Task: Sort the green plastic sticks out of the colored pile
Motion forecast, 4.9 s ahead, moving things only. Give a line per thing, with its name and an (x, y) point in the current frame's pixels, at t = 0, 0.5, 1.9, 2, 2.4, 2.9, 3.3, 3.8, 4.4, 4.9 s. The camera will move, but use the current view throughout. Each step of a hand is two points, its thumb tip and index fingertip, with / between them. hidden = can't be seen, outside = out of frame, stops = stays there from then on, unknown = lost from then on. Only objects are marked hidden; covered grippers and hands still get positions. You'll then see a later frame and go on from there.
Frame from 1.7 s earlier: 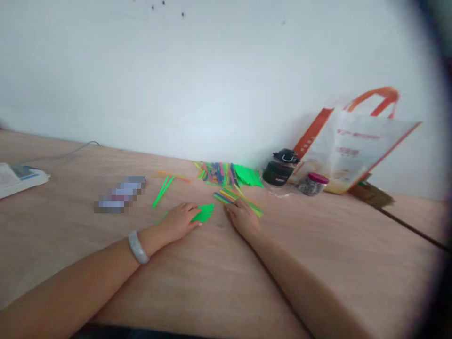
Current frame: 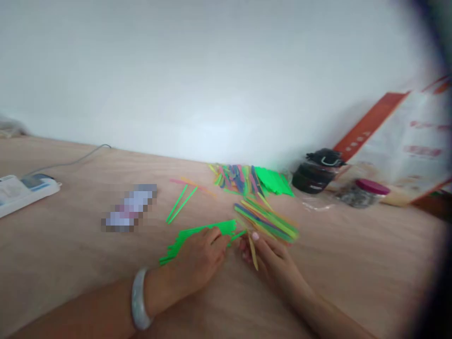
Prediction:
bunch of green sticks: (198, 235) (198, 235) (211, 238) (212, 240) (201, 252) stops
bunch of colored plastic blades: (266, 219) (266, 219) (273, 224) (275, 226) (287, 242) stops
green plastic stick: (184, 204) (184, 204) (184, 204) (184, 204) (189, 205) (242, 261) (243, 285) (250, 285) (208, 328) (237, 282)
orange plastic blade: (200, 188) (200, 188) (200, 188) (200, 188) (200, 188) (251, 222) (234, 238) (235, 236) (237, 236) (250, 224)
left hand: (222, 247)/(230, 242) (219, 251)/(224, 250) (219, 252)/(221, 241) (221, 250)/(222, 238) (184, 206)/(186, 204) (223, 249)/(229, 244) (229, 261)/(230, 260) (233, 256)/(228, 264) (238, 253)/(230, 267) (231, 266)/(234, 256)

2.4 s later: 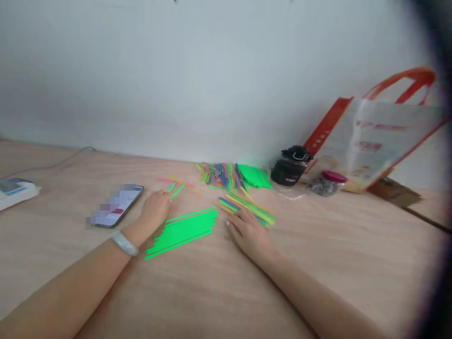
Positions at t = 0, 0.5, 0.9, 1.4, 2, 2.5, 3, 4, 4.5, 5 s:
bunch of green sticks: (184, 231) (184, 231) (184, 231) (184, 231) (184, 231) (184, 231) (193, 221) (179, 227) stops
bunch of colored plastic blades: (246, 207) (246, 207) (246, 207) (246, 207) (246, 207) (246, 207) (250, 210) (256, 215) stops
green plastic stick: (173, 196) (211, 227) (210, 243) (214, 240) (180, 271) (208, 245) hidden hidden hidden hidden
green plastic stick: (170, 189) (170, 189) (170, 189) (170, 189) (170, 189) (170, 189) (170, 189) (205, 213) (213, 238) (215, 241)
orange plastic blade: (185, 186) (229, 208) (214, 222) (215, 219) (216, 219) (229, 211) hidden hidden hidden hidden
pink plastic blade: (173, 181) (173, 181) (173, 181) (173, 181) (173, 181) (173, 181) (173, 181) (226, 204) (224, 249) (225, 235)
left hand: (170, 200)/(172, 199) (205, 232)/(211, 228) (210, 243)/(212, 242) (213, 237)/(209, 245) (217, 234)/(211, 247) (212, 247)/(216, 239) (203, 232)/(203, 217) (193, 221)/(202, 217) (212, 238)/(214, 238) (213, 238)/(212, 244)
right hand: (230, 221)/(225, 220) (234, 214)/(228, 218) (216, 234)/(212, 237) (218, 228)/(220, 241) (221, 226)/(222, 238) (238, 217)/(232, 212) (236, 218)/(233, 215) (245, 208)/(233, 211) (220, 234)/(213, 236) (227, 224)/(221, 228)

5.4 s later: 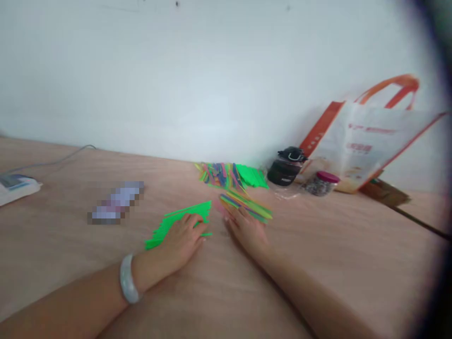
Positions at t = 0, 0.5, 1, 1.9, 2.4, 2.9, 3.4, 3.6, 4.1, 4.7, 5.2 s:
bunch of green sticks: (177, 221) (188, 216) (190, 216) (191, 215) (196, 212) (193, 213) stops
pink plastic blade: (227, 215) (225, 211) (227, 211) (241, 224) (241, 224) (241, 224) (241, 224) (241, 224) (241, 224) (230, 212) (230, 215)
left hand: (204, 237)/(209, 228) (199, 225)/(196, 209) (199, 224)/(198, 207) (187, 223)/(181, 205) (185, 203)/(180, 196) (175, 197)/(177, 196) (198, 290)/(215, 243) (196, 295)/(214, 247) (204, 249)/(211, 232) (211, 225)/(206, 222) (209, 221)/(207, 221)
right hand: (231, 218)/(227, 207) (232, 217)/(230, 217) (232, 217)/(231, 217) (270, 204)/(261, 201) unknown

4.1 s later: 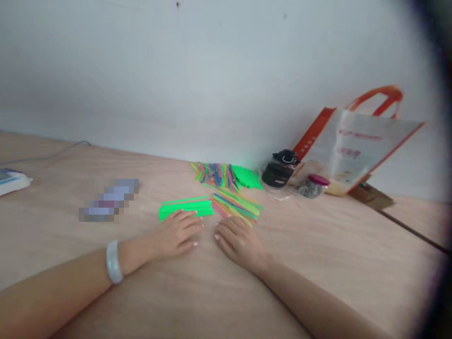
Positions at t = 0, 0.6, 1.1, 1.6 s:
pink plastic blade: (223, 213) (221, 208) (221, 211) (215, 206)
left hand: (195, 245)/(203, 229) (203, 222)/(198, 219) (201, 218)/(200, 218) (202, 220)/(212, 211)
right hand: (219, 237)/(215, 232) (224, 218)/(223, 216) (230, 215)/(229, 217) (220, 212)/(217, 214)

